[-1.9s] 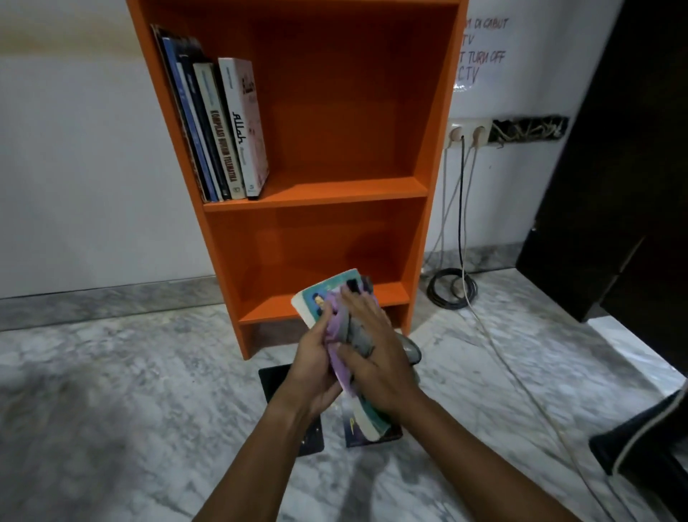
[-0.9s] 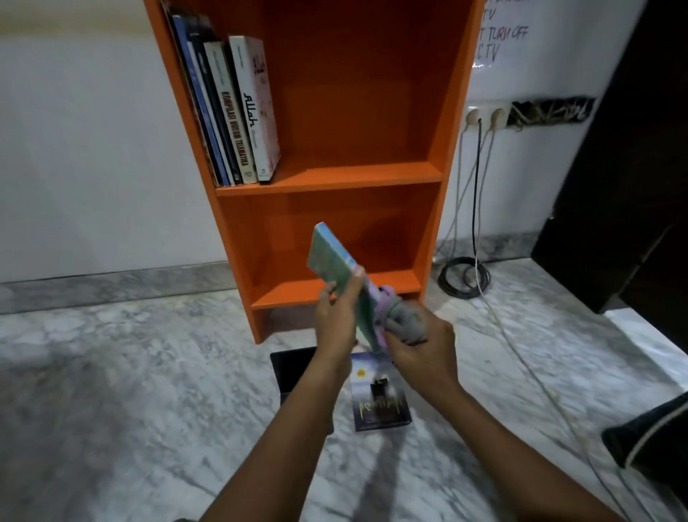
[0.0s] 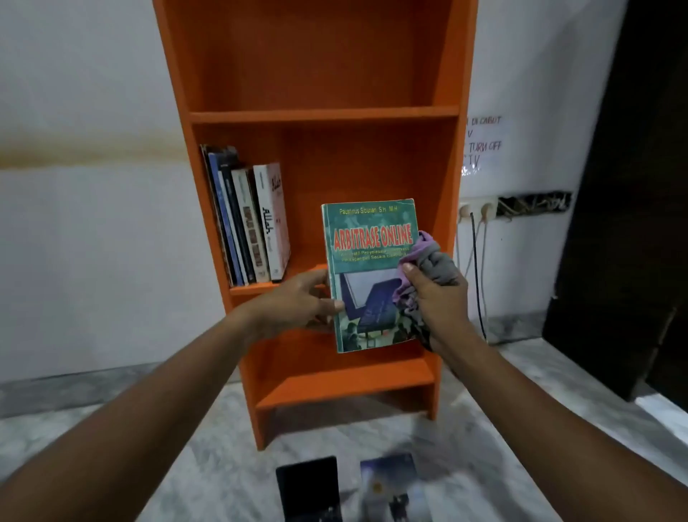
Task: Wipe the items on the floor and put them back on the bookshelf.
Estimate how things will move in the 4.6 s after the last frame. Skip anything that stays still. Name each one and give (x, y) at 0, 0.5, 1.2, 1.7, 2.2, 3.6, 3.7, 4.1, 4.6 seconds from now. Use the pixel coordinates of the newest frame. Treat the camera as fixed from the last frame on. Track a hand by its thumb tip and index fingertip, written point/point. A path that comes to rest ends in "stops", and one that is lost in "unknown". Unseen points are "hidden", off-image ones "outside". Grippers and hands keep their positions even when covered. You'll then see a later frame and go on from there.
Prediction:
teal paperback book: (373, 274) (299, 208) (279, 226) (281, 226) (282, 227) hidden hidden (289, 239) (289, 239)
blue paperback with yellow title: (393, 492) hidden hidden hidden hidden (398, 494) (403, 482) (428, 515) (415, 504)
purple and gray rag: (426, 278) (325, 238) (306, 253) (319, 249) (307, 255) outside outside (414, 462) (396, 428)
left hand: (342, 306)/(354, 284) (301, 247)/(293, 246) (285, 258)/(277, 259) (287, 258)/(279, 262) (286, 266)/(276, 270) outside outside/(403, 518) outside/(421, 496) (402, 503)/(410, 467)
right hand: (404, 269)/(408, 249) (303, 236)/(317, 234) (288, 248)/(296, 249) (304, 238)/(312, 246) (292, 248)/(303, 258) outside outside (412, 475)/(408, 439) (392, 441)/(382, 417)

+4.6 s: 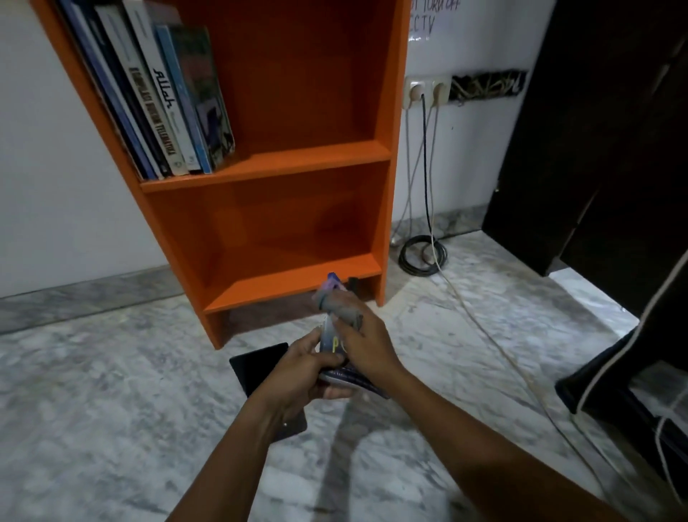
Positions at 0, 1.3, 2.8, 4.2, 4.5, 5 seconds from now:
blue paperback with yellow title: (342, 350) (305, 364) (314, 302) (325, 285) (321, 203) (258, 78)
purple and gray rag: (339, 303) (308, 314) (371, 302) (370, 235) (379, 156) (334, 26)
left hand: (343, 361)/(351, 333) (282, 298)/(316, 303) (298, 286)/(299, 274) (294, 243)/(331, 245) (298, 216)/(299, 222) (235, 130)/(228, 126)
right hand: (335, 315)/(326, 296) (288, 337)/(300, 282) (343, 294)/(342, 293) (343, 241)/(343, 223) (339, 161)/(347, 144) (291, 38)/(304, 33)

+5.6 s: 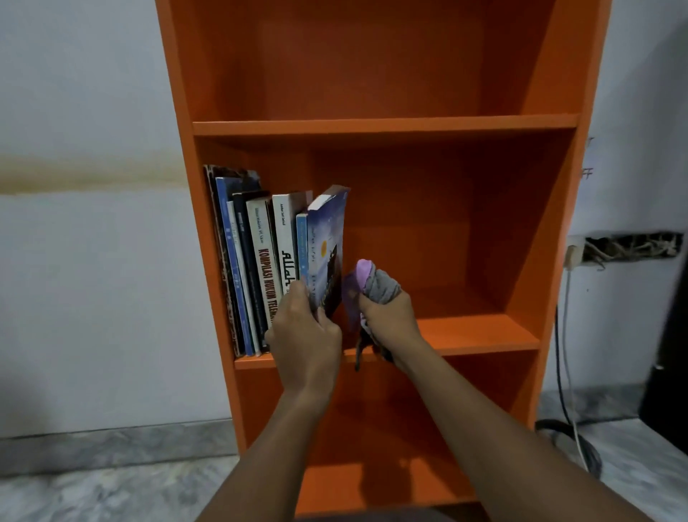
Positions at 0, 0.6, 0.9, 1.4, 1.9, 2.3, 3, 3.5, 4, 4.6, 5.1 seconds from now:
blue paperback with yellow title: (328, 253) (316, 266) (319, 267) (320, 272) (331, 285) stops
purple and gray rag: (372, 291) (350, 297) (364, 292) (364, 295) (398, 413) outside outside outside outside outside outside
left hand: (320, 307)/(317, 303) (324, 309)/(313, 317) (325, 312)/(312, 323) (327, 317)/(311, 326) outside outside outside outside outside outside outside
right hand: (348, 293)/(353, 295) (326, 303)/(340, 301) (338, 289)/(349, 292) (336, 293)/(348, 292) (373, 391)/(374, 426) outside outside outside outside outside outside

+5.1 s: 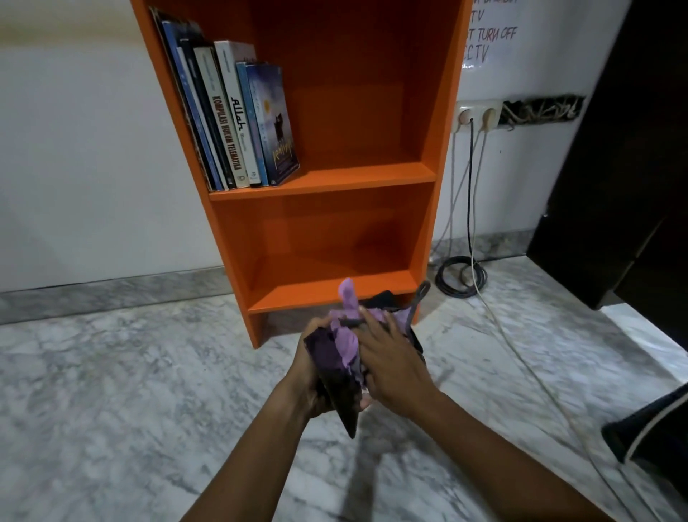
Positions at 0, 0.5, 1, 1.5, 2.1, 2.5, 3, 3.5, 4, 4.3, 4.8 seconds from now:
black metal bookend: (342, 382) (320, 340) (333, 325) (336, 337) (321, 330) (316, 339) (327, 335) (338, 330) (345, 320) (320, 301) (337, 362)
purple and gray rag: (363, 323) (369, 351) (330, 335) (378, 349) (378, 319) (375, 330) (314, 322) (373, 314) (384, 300) (361, 315) (327, 289)
left hand: (336, 316)/(361, 338) (300, 310)/(332, 315) (310, 314)/(338, 311) (312, 311)/(337, 309) (312, 303)/(369, 327) (300, 299)/(347, 309) unknown
right hand: (363, 360)/(341, 328) (385, 340)/(373, 324) (330, 332)/(326, 317) (367, 333)/(374, 342) (379, 322)/(360, 297) (377, 333)/(351, 310) (295, 345)/(306, 299) (356, 281)/(350, 297) (372, 300)/(374, 282) (341, 301)/(333, 288) (312, 271)/(303, 248)

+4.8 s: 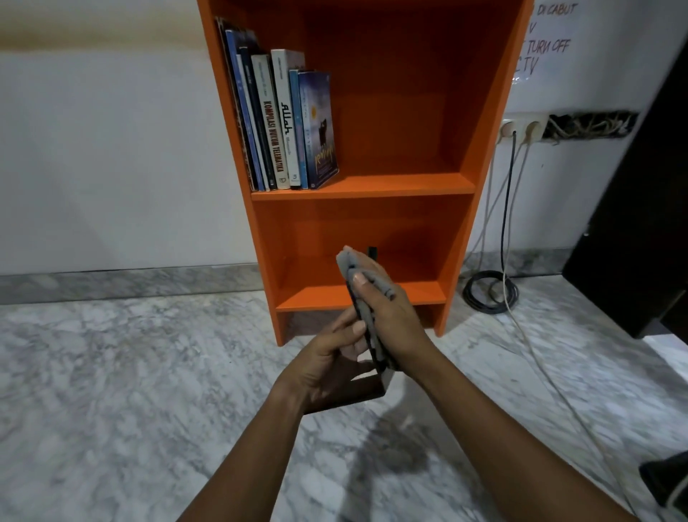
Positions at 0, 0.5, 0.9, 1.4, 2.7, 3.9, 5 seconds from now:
black metal bookend: (371, 366) (366, 315) (359, 286) (361, 162) (348, 166) (337, 168) (307, 163)
purple and gray rag: (364, 293) (395, 322) (403, 276) (388, 139) (368, 156) (356, 158) (319, 174)
left hand: (379, 323)/(384, 302) (375, 311)/(384, 290) (360, 246)/(357, 232) (375, 114)/(351, 96) (325, 154)/(255, 137) (313, 138)/(252, 135) (298, 147)/(261, 145)
right hand: (351, 273)/(343, 250) (379, 293)/(371, 280) (372, 275)/(377, 242) (377, 148)/(381, 106) (361, 164)/(363, 140) (349, 165)/(344, 149) (310, 176)/(296, 161)

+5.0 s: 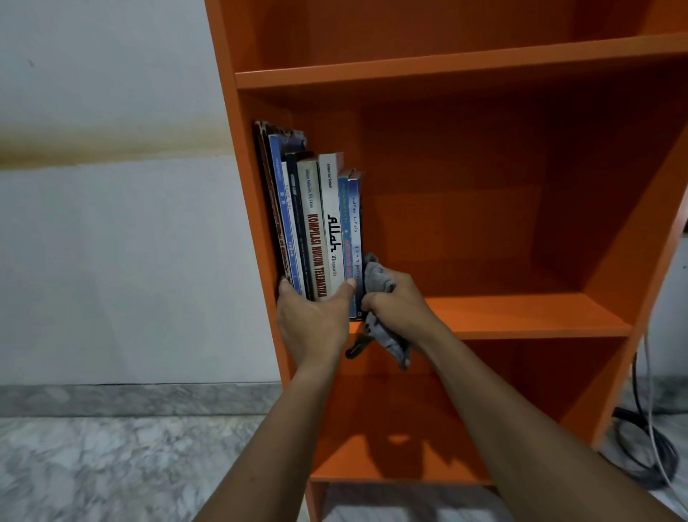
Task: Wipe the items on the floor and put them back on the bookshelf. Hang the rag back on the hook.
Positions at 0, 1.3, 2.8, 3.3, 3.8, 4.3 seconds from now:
purple and gray rag: (380, 307) (217, 356) hidden outside outside outside
left hand: (353, 275)/(302, 269) (169, 361)/(185, 319) unknown
right hand: (366, 308)/(348, 289) (258, 331)/(244, 327) unknown

